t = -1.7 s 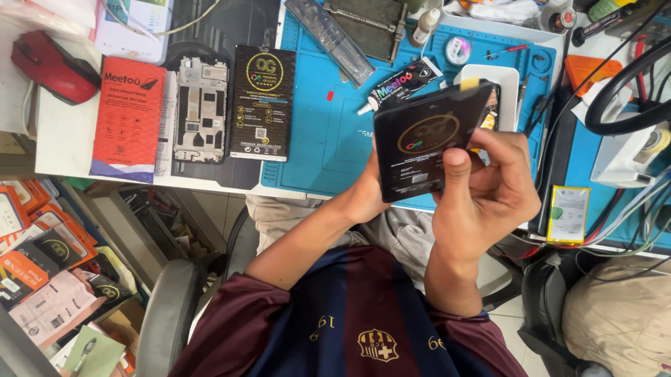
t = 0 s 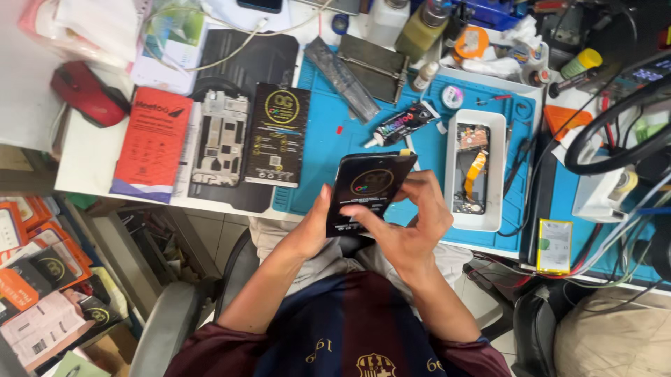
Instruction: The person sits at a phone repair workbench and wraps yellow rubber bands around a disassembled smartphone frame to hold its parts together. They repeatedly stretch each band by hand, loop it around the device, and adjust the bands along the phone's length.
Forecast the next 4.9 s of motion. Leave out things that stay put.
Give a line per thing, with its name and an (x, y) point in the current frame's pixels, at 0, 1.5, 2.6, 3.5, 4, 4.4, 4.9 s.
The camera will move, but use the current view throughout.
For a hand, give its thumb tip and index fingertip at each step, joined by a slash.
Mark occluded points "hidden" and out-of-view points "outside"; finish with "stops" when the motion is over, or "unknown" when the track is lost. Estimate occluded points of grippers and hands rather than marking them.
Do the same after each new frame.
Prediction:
phone frame with black screen: (369, 193) (295, 146) (382, 193) (395, 177) (404, 162) (399, 153) (407, 146)
yellow rubber band: hidden hidden (434, 166) (416, 177) (421, 163) (415, 154) (431, 145)
left hand: (321, 182)/(370, 188) (272, 181)/(292, 142) (374, 196)/(378, 192) (387, 180)/(391, 175) (398, 160)/(405, 157) (390, 149)/(398, 147) (384, 130)/(409, 101)

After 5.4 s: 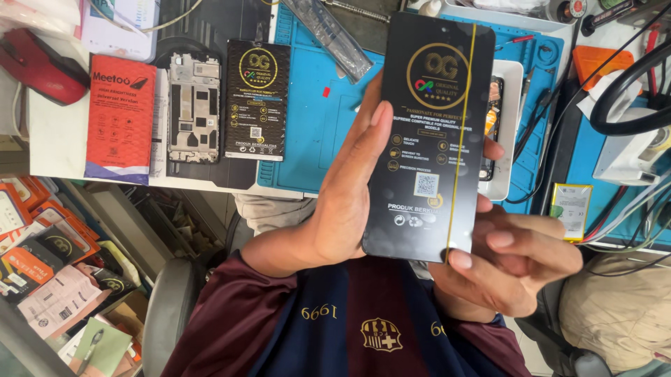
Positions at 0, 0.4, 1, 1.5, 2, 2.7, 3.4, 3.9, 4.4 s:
phone frame with black screen: (430, 138) (433, 138) (446, 138) (448, 136) (448, 139) (452, 133) (355, 107) (256, 112) (237, 111)
yellow rubber band: (461, 140) (466, 140) (476, 140) (476, 139) (476, 140) (476, 133) (380, 96) (275, 103) (253, 102)
left hand: (379, 103)/(426, 66) (383, 110)/(431, 61) (399, 118)/(440, 78) (408, 129)/(443, 100) (410, 129)/(444, 92) (413, 127)/(444, 94) (377, 194)/(331, 71) (221, 130)/(228, 76) (194, 127)/(256, 79)
right hand: (434, 228)/(465, 258) (441, 231)/(453, 267) (418, 260)/(444, 282) (422, 262)/(436, 274) (411, 255)/(441, 274) (408, 257)/(426, 277) (359, 218)/(371, 214) outside outside

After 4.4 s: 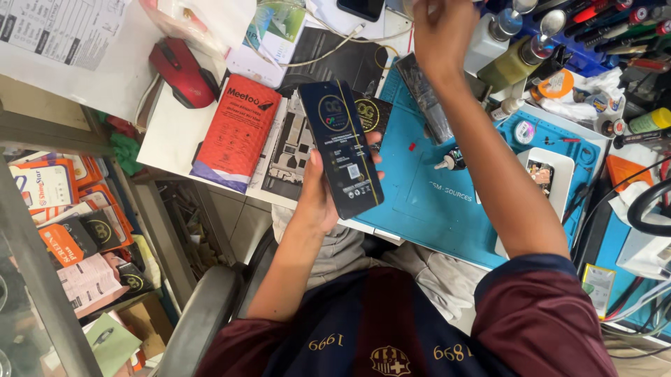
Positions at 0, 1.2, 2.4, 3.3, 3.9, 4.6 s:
phone frame with black screen: (341, 149) (452, 209) (435, 169) (497, 196) (492, 205) (477, 224)
yellow rubber band: (358, 145) (436, 197) (418, 158) (460, 187) (491, 209) (474, 235)
yellow rubber band: hidden (511, 185) (452, 173) (499, 194) (483, 202) (465, 223)
left hand: (310, 155)/(356, 125) (450, 229)/(438, 188) (446, 181)/(429, 142) (465, 200)/(491, 205) (471, 206)/(525, 233) (456, 205)/(502, 253)
right hand: outside (472, 210)/(560, 159) (432, 256)/(473, 226) (445, 242)/(468, 222) (562, 192)/(581, 167) (549, 204)/(549, 190)

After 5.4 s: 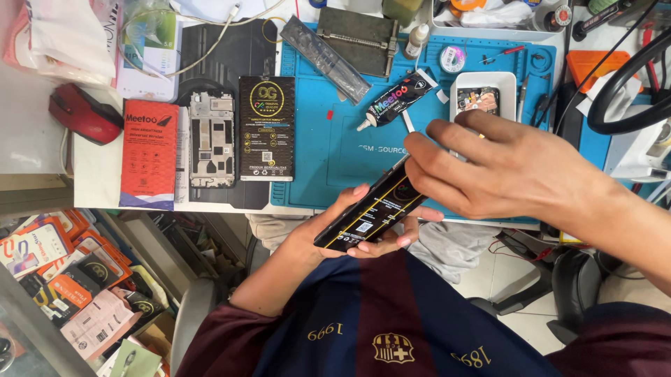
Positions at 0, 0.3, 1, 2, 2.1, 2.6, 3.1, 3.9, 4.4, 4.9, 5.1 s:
phone frame with black screen: (377, 205) (385, 201) (425, 265) (420, 291) (421, 272) (398, 123) (375, 120) (343, 116) (348, 117) (388, 139) (399, 148)
yellow rubber band: (390, 217) (392, 216) (422, 252) (430, 268) (430, 251) (373, 124) (359, 134) (326, 128) (329, 127) (369, 145) (378, 151)
yellow rubber band: (369, 209) (378, 205) (429, 273) (426, 294) (427, 276) (403, 123) (384, 115) (343, 119) (350, 115) (387, 138) (398, 146)
left hand: (364, 183)/(438, 213) (341, 205)/(437, 227) (382, 316)/(424, 246) (371, 339)/(419, 253) (378, 326)/(418, 241) (409, 156)/(385, 118) (344, 169)/(378, 107) (312, 149)/(335, 98) (308, 132)/(358, 89) (339, 124)/(399, 100) (350, 127)/(408, 118)
right hand: (447, 162)/(418, 152) (460, 154)/(443, 147) (502, 229)/(501, 242) (511, 259)/(510, 279) (491, 246)/(509, 264) (442, 216)/(459, 197) (417, 177)/(424, 170) (410, 193)/(409, 190) (410, 188)/(416, 183) (410, 186)/(437, 187) (409, 186)/(426, 184)

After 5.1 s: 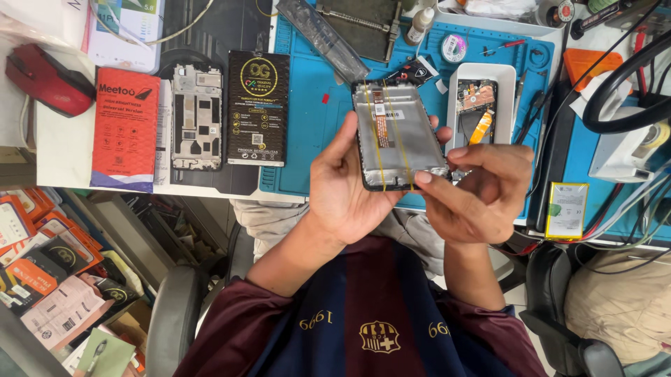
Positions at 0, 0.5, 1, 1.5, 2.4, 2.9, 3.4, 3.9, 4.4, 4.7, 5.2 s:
phone frame with black screen: (398, 136) (411, 154) (424, 204) (432, 228) (429, 229) (430, 233) (430, 231) (419, 214) (395, 181) (394, 172) (398, 174)
yellow rubber band: (375, 138) (397, 161) hidden hidden hidden hidden hidden hidden (366, 188) (367, 170) (330, 184)
yellow rubber band: (396, 134) (424, 167) (443, 220) (434, 239) (437, 243) (426, 243) (427, 242) (421, 221) (391, 183) (389, 172) (392, 174)
left hand: (347, 111)/(409, 106) (357, 130)/(423, 141) (400, 256)/(388, 211) (423, 250)/(416, 228) (412, 256)/(407, 237) (395, 248)/(395, 235) (394, 245)/(400, 234) (388, 225)/(394, 212) (368, 145)/(374, 145) (366, 125)/(374, 128) (386, 156)/(385, 146)
right hand: (405, 176)/(425, 175) (426, 185)/(449, 171) (434, 231)/(457, 204) (423, 256)/(450, 228) (424, 264)/(447, 233) (451, 254)/(468, 232) (454, 251)/(469, 231) (444, 227)/(457, 212) (430, 174)/(450, 140) (422, 168)/(441, 150) (418, 179)/(438, 164)

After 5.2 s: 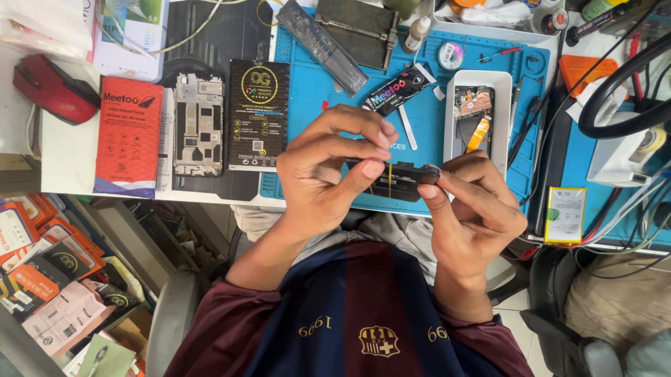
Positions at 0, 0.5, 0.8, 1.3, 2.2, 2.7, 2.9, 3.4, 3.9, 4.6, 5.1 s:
phone frame with black screen: (396, 180) (311, 194) (253, 160) (254, 172) (363, 182) (391, 215) (378, 204) (375, 151) (364, 146) (350, 134) (376, 157)
yellow rubber band: (329, 190) (293, 204) (244, 178) (246, 191) (342, 188) (369, 216) (348, 204) (346, 148) (335, 138) (332, 157) (358, 180)
yellow rubber band: (390, 180) (313, 198) (255, 163) (258, 175) (366, 180) (394, 217) (376, 204) (376, 158) (368, 153) (350, 144) (376, 165)
yellow rubber band: (269, 14) (269, 14) (269, 14) (310, 61) (428, 196) (421, 209) (405, 208) (400, 151) (389, 141) (363, 129) (389, 146)
left hand: (384, 162)/(383, 152) (243, 190)/(333, 126) (168, 161)/(228, 100) (170, 156)/(234, 100) (385, 180)/(370, 159) (411, 224)/(401, 206) (398, 209)/(382, 189) (382, 124)/(366, 103) (369, 107)/(351, 98) (313, 71)/(311, 44) (354, 106)/(387, 102)
right hand: (416, 185)/(436, 170) (337, 178)/(337, 161) (305, 10)/(302, 14) (283, 12)/(284, 8) (401, 214)/(502, 120) (403, 241)/(478, 128) (389, 247)/(440, 132) (394, 202)/(421, 124) (398, 186)/(422, 120) (450, 206)/(494, 163) (396, 205)/(404, 183)

